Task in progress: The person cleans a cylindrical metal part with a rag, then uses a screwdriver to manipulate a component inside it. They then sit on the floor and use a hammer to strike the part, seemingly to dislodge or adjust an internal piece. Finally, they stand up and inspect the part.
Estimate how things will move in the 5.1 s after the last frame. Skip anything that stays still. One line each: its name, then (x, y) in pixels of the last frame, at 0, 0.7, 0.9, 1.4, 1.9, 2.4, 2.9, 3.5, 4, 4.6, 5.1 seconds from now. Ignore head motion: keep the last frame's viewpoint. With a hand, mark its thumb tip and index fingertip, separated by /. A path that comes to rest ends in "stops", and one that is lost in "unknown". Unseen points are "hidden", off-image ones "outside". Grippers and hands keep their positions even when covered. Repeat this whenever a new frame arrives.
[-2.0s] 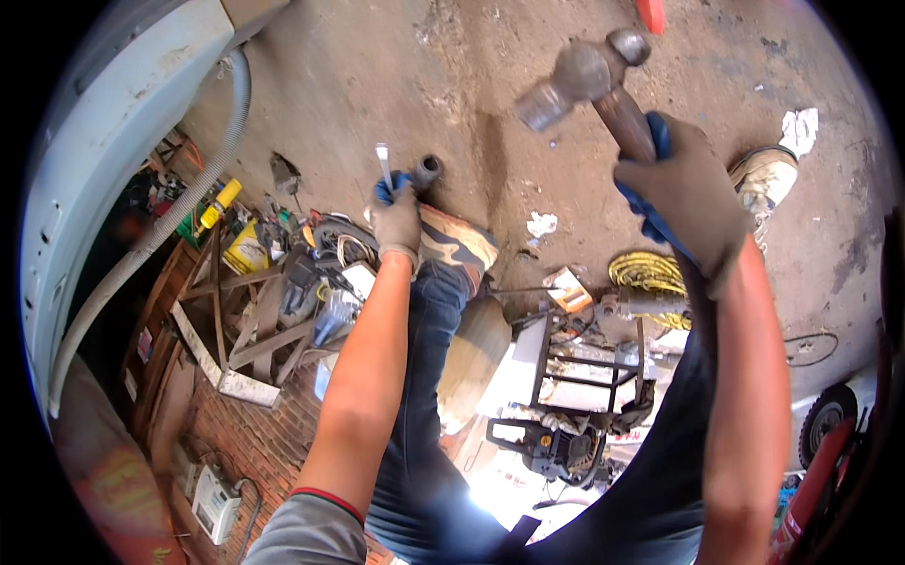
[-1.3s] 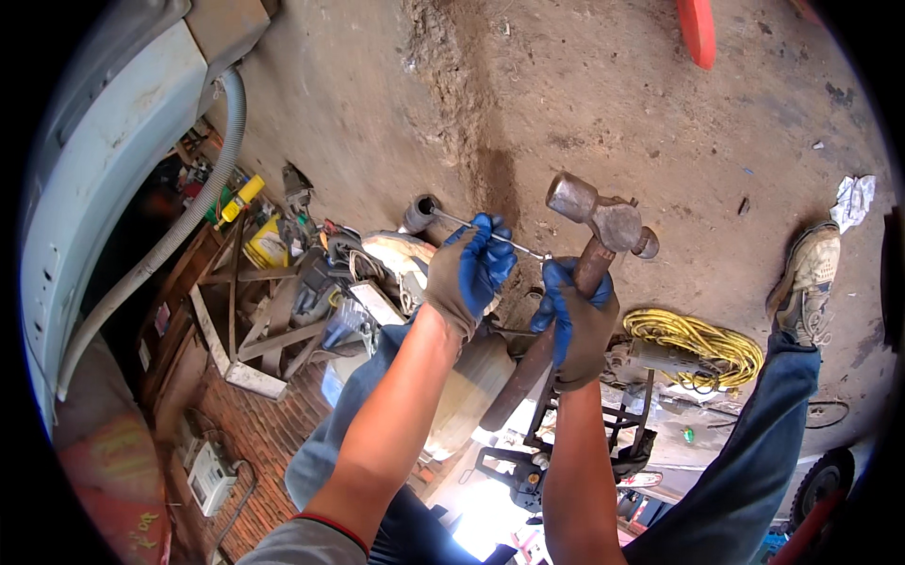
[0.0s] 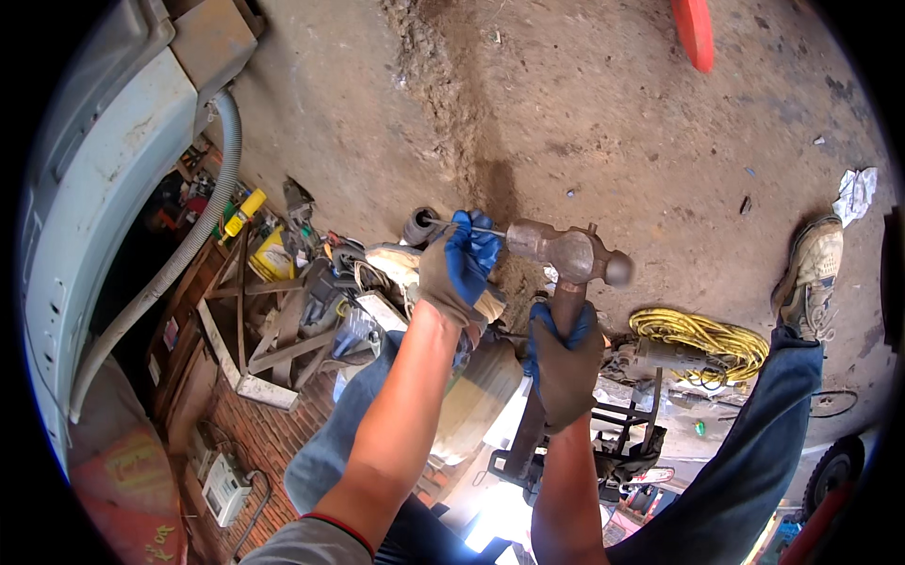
ball-peen hammer: (559, 339) (596, 328) (585, 327) (606, 302) (570, 278) (607, 274) (574, 305) (373, 139) (377, 149) stops
thin metal screwdriver: (472, 227) (477, 220) (453, 211) (457, 209) (443, 205) (444, 203) (454, 223) (346, 212) (361, 224) stops
cylindrical metal part with spring: (420, 227) (420, 227) (420, 227) (420, 227) (420, 227) (420, 227) (420, 227) (420, 227) (388, 228) (344, 370) hidden
left hand: (460, 218)/(469, 214) (453, 210)/(459, 208) (445, 207)/(452, 202) (450, 204)/(463, 201) (433, 203)/(436, 198) (438, 200)/(442, 197) (450, 219)/(467, 220) (356, 209)/(359, 211) (428, 247)/(420, 236) (426, 325)/(440, 334) unknown
right hand: (541, 314)/(550, 310) (606, 291)/(606, 296) (572, 297)/(577, 296) (586, 278)/(591, 271) (543, 255)/(551, 244) (589, 240)/(598, 244) (545, 272)/(555, 270) (386, 165)/(402, 136) (608, 329)/(626, 310) (692, 430)/(706, 405) unknown

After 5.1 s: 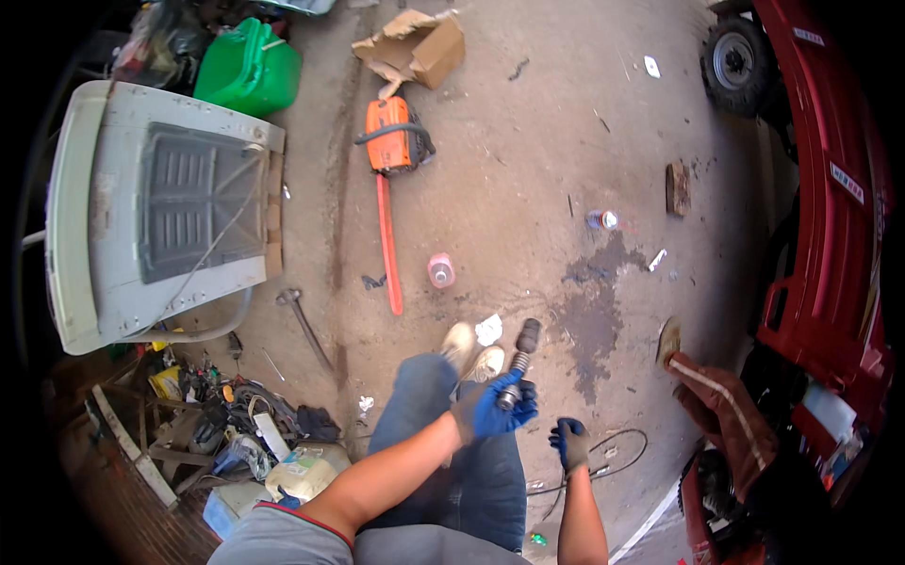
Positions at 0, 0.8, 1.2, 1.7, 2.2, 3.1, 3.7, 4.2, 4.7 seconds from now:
cylindrical metal part with spring: (519, 364) (442, 356) (384, 454) (360, 452) (373, 463) (586, 374) (627, 259) (657, 218) (585, 168)
black rag: (317, 422) (317, 422) (317, 422) (312, 409) (357, 487) (568, 379) (623, 270) (634, 217) (571, 171)
left hand: (513, 373)/(526, 384) (452, 344)/(463, 336) (385, 455)/(381, 449) (352, 471)/(347, 460) (369, 464)/(365, 456) (571, 389)/(553, 386) (601, 252)/(586, 258) (634, 159)/(633, 160) (653, 145)/(677, 152)
right hand: (560, 421)/(557, 421) (646, 193)/(646, 196) (345, 366)/(347, 360) (312, 406)/(304, 398) (372, 484)/(360, 473) (565, 372)/(552, 381) (606, 239)/(618, 276) (625, 203)/(633, 215) (565, 164)/(568, 175)

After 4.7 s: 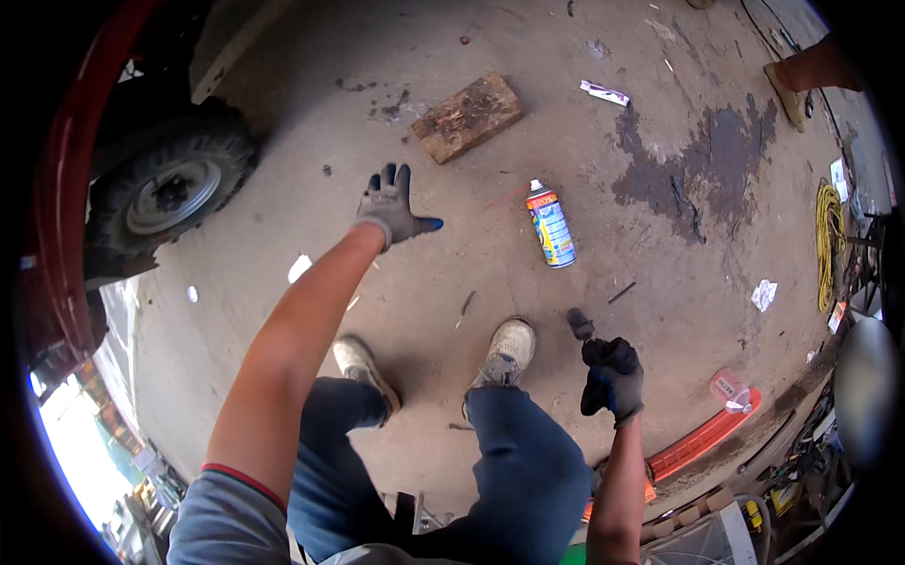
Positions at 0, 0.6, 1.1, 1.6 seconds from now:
cylindrical metal part with spring: (591, 340) (592, 337) (568, 338) hidden
wooden block: (467, 117) (422, 215) (460, 295) (347, 347)
left hand: (440, 223)/(404, 162) (422, 251)/(408, 193) (451, 270)/(469, 217) (347, 183)/(328, 157)
right hand: (601, 370)/(611, 354) (603, 351)/(632, 343) (575, 351)/(609, 337) (412, 504)/(390, 486)

